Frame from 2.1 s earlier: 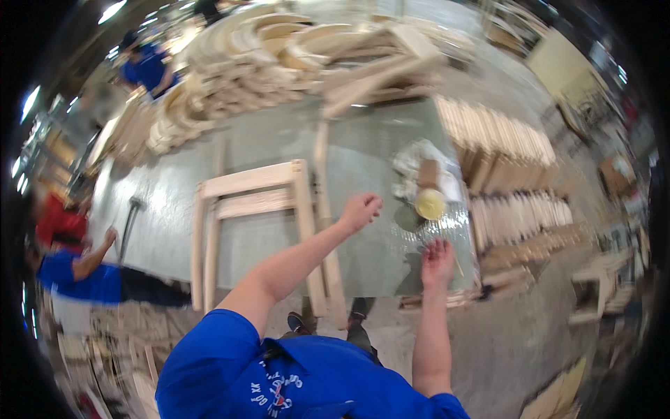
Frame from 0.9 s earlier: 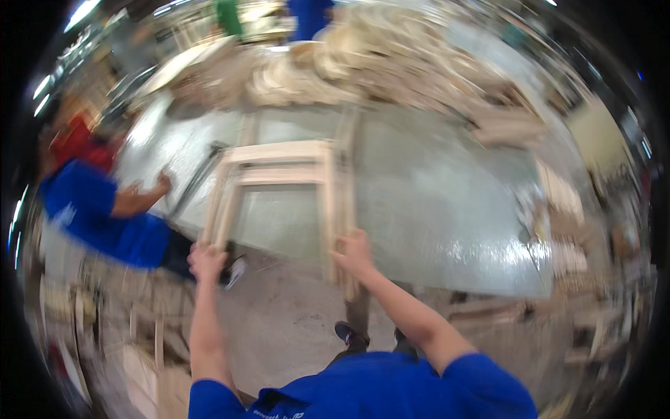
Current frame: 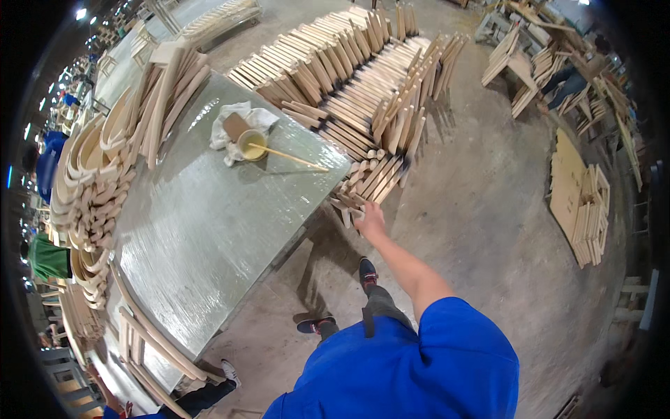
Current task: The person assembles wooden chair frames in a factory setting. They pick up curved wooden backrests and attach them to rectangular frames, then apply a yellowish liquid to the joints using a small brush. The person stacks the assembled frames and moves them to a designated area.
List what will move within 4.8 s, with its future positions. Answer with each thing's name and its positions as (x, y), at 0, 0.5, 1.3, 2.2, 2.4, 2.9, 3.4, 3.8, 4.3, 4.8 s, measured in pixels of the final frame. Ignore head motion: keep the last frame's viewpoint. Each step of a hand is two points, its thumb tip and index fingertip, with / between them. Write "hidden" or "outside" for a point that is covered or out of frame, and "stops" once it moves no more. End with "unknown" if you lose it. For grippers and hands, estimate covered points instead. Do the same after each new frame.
H-shaped wooden chair back-leg frame: (351, 207) (354, 209) (323, 293) (200, 253) (194, 253) (185, 257) stops
U-shaped wooden chair front-leg frame: (171, 54) (171, 54) (171, 54) (171, 54) (171, 54) (132, 73) hidden (81, 243) (161, 253) (162, 243)
left hand: (282, 371)/(276, 370) (302, 376)/(297, 377) (289, 347)/(265, 340) (209, 340)/(202, 338) (209, 330)/(189, 325) (193, 321)/(175, 317) (99, 304)/(85, 309) (176, 383)/(168, 371) (225, 359)/(221, 354) (247, 351)/(236, 344)
right hand: (356, 218)/(362, 204) (375, 212)/(376, 205) unknown

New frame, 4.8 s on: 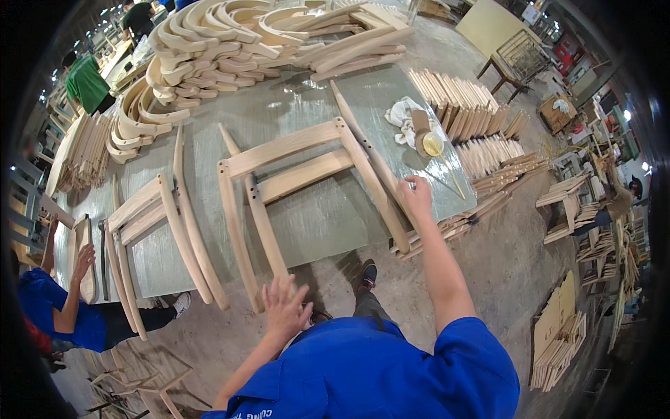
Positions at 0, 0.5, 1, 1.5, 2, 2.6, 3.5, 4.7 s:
glue cup with brown tab: (430, 144) (430, 144) (429, 151) (379, 168) (229, 254) (204, 248) (226, 224) (224, 243)
thin wooden glue stick: (450, 174) (450, 174) (453, 165) (471, 173) (257, 223) (229, 208) (212, 132) (207, 135)
left hand: (305, 306)/(298, 293) (347, 199)/(342, 198) (418, 118)/(407, 112) (359, 155)/(374, 155) (203, 238)/(224, 220) (189, 244)/(204, 227) (212, 228)/(223, 217) (211, 246)/(224, 232)
right hand: (397, 185)/(403, 182) (431, 180)/(420, 180) (461, 178)/(455, 175) (475, 173)/(472, 171) (255, 218)/(259, 221) (245, 194)/(241, 192) (216, 141)/(223, 141) (212, 148)/(218, 146)

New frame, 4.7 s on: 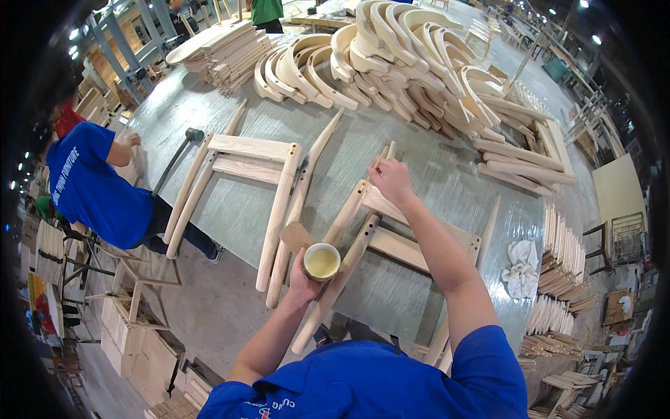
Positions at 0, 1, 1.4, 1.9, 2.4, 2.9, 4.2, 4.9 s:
glue cup with brown tab: (321, 262) (325, 261) (321, 237) (327, 235) (358, 224) (332, 282) stops
thin wooden glue stick: (379, 160) (372, 170) (377, 215) (388, 237) (409, 225) (401, 220) (394, 214) (390, 211)
left hand: (304, 248)/(324, 246) (304, 248)/(325, 247) (295, 221)/(315, 215) (300, 223)/(321, 217) (336, 212)/(355, 209) (314, 266)/(332, 266) stops
right hand: (370, 169)/(375, 171) (365, 181)/(373, 181) (363, 218)/(366, 218) (387, 232)/(387, 234) (409, 221)/(410, 224) (391, 222)/(395, 221) (387, 213)/(391, 214) (381, 214)/(386, 214)

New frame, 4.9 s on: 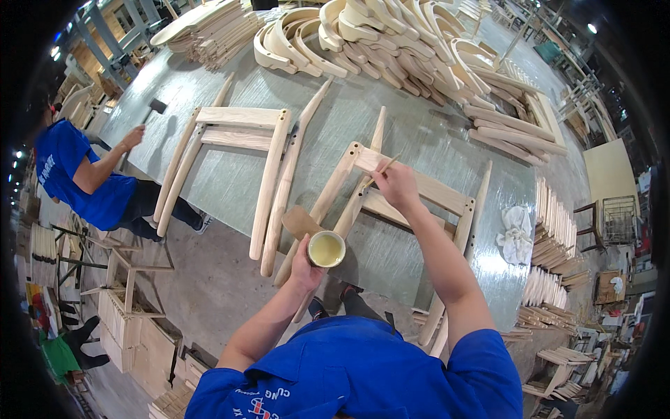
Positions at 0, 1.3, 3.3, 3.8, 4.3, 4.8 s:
glue cup with brown tab: (326, 249) (373, 233) (442, 292) (444, 293) (427, 295) (422, 267)
thin wooden glue stick: (383, 171) (438, 242) (497, 192) (491, 185) (487, 190) (497, 208)
left hand: (307, 234)/(324, 234) (346, 210)/(364, 207) (433, 274)/(445, 278) (436, 274)/(448, 281) (417, 277)/(430, 281) (408, 248)/(421, 250)
right hand: (374, 173)/(379, 173) (425, 238)/(424, 239) (492, 192)/(494, 195) (483, 188)/(485, 189) (480, 194)/(482, 194) (491, 213)/(493, 209)

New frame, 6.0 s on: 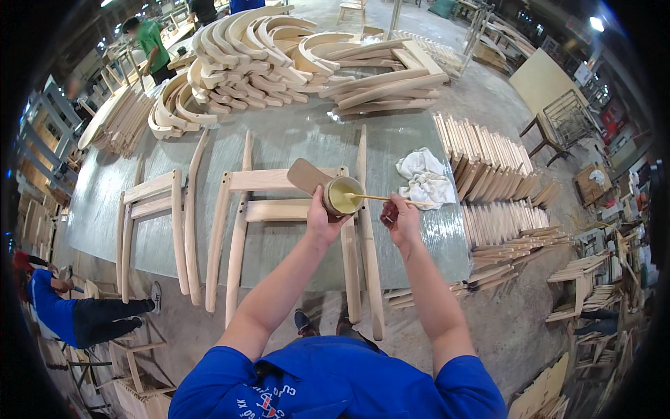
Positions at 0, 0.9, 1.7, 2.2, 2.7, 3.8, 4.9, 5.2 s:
glue cup with brown tab: (343, 196) (351, 201) (361, 283) (361, 283) (360, 284) (357, 284) (420, 202) (424, 202)
thin wooden glue stick: (387, 199) (390, 194) (372, 186) (370, 188) (373, 179) (368, 186) (441, 236) (437, 236)
left hand: (318, 188)/(337, 184) (329, 194)/(348, 192) (344, 265)/(358, 269) (345, 266)/(358, 269) (344, 266)/(356, 269) (340, 266)/(356, 270) (410, 194)/(414, 198) (399, 229)/(399, 237)
right hand: (393, 193)/(393, 199) (402, 191)/(401, 194) (366, 190)/(371, 187) (366, 190)/(371, 188) (367, 182)/(373, 181) (361, 194)/(368, 193) (449, 246)/(445, 241) (430, 243)/(423, 240)

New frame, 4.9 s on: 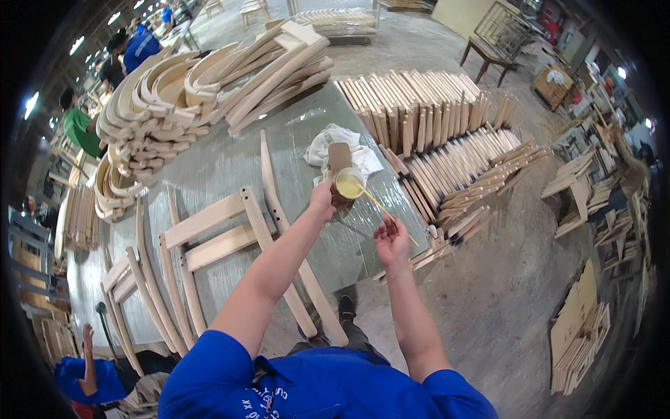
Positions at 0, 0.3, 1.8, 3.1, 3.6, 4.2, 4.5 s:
bunch of U-shaped wooden leg frames: (571, 197) (571, 197) (571, 197) (571, 197) (571, 197) (573, 210) (572, 208)
left hand: (335, 180)/(343, 182) (324, 226)/(328, 234) (521, 273)/(511, 273) (577, 166)/(575, 168) (573, 175)/(569, 177) (567, 187)/(562, 196) (561, 186)/(559, 196)
right hand: (400, 220)/(393, 216) (375, 224)/(366, 224) (535, 336)/(533, 341) (582, 221)/(580, 224) (585, 230)/(581, 236) (578, 235)/(572, 240) (578, 230)/(571, 236)

